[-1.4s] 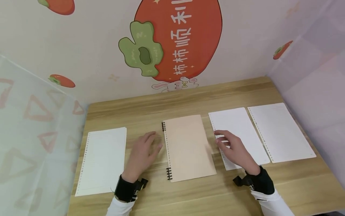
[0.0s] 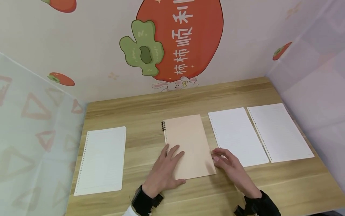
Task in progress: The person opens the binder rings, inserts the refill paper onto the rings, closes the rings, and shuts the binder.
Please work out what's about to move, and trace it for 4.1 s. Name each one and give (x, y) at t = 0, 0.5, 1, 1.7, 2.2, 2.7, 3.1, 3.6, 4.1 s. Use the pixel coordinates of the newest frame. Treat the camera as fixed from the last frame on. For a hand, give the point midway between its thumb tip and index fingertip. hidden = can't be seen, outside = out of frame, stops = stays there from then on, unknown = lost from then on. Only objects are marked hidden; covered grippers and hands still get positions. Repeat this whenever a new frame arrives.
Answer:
tan ring binder notebook: (189, 147) (189, 147) (188, 146) (188, 146) (188, 145) (187, 146) (187, 145) (184, 146) (173, 148)
left hand: (182, 168) (182, 167) (182, 167) (185, 143) (199, 128) (197, 128) (195, 124) (178, 120) (149, 122)
right hand: (212, 155) (213, 162) (212, 170) (211, 171) (210, 170) (209, 171) (209, 168) (205, 154) (198, 156)

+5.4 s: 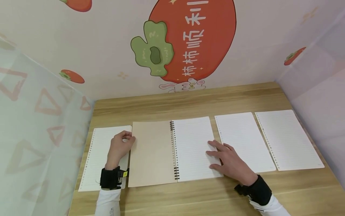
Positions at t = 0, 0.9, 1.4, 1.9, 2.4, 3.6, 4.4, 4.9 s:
left hand: (130, 136) (133, 140) (132, 138) (148, 126) (164, 124) (169, 122) stops
right hand: (207, 161) (208, 161) (207, 157) (192, 133) (178, 124) (171, 122) stops

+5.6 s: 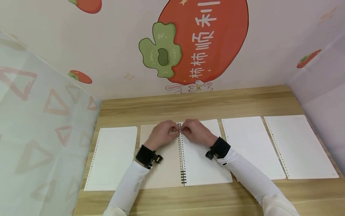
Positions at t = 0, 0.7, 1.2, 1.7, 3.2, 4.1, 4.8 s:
left hand: (176, 133) (176, 134) (174, 133) (174, 134) (171, 150) (179, 171) (179, 171)
right hand: (179, 132) (178, 133) (178, 132) (178, 132) (188, 147) (183, 172) (183, 172)

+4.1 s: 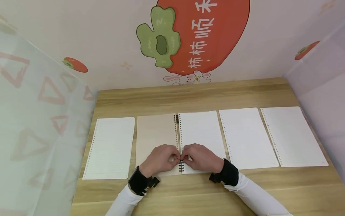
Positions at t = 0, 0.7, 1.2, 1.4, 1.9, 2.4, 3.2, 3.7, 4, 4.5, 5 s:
left hand: (177, 161) (176, 161) (176, 163) (179, 169) (177, 175) (176, 174) (177, 174) (176, 175) (178, 170) stops
right hand: (180, 162) (180, 162) (180, 163) (180, 163) (180, 163) (182, 173) (183, 174) (179, 169) stops

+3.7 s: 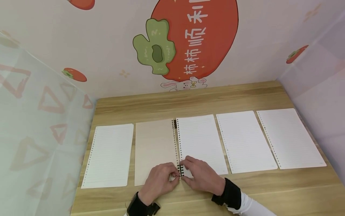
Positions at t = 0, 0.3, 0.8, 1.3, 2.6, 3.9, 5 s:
left hand: (175, 179) (177, 174) (176, 173) (175, 172) (225, 152) (226, 155) (225, 138)
right hand: (178, 174) (178, 174) (179, 174) (180, 173) (246, 132) (261, 135) (266, 135)

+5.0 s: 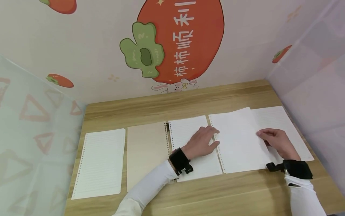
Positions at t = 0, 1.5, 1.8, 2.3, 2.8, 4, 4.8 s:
white punched refill sheet: (240, 140) (234, 138) (221, 139) (205, 142) (197, 146) stops
left hand: (217, 138) (207, 128) (196, 129) (179, 132) (168, 133) stops
right hand: (257, 133) (252, 133) (239, 133) (221, 141) (211, 143) (209, 148) (213, 159)

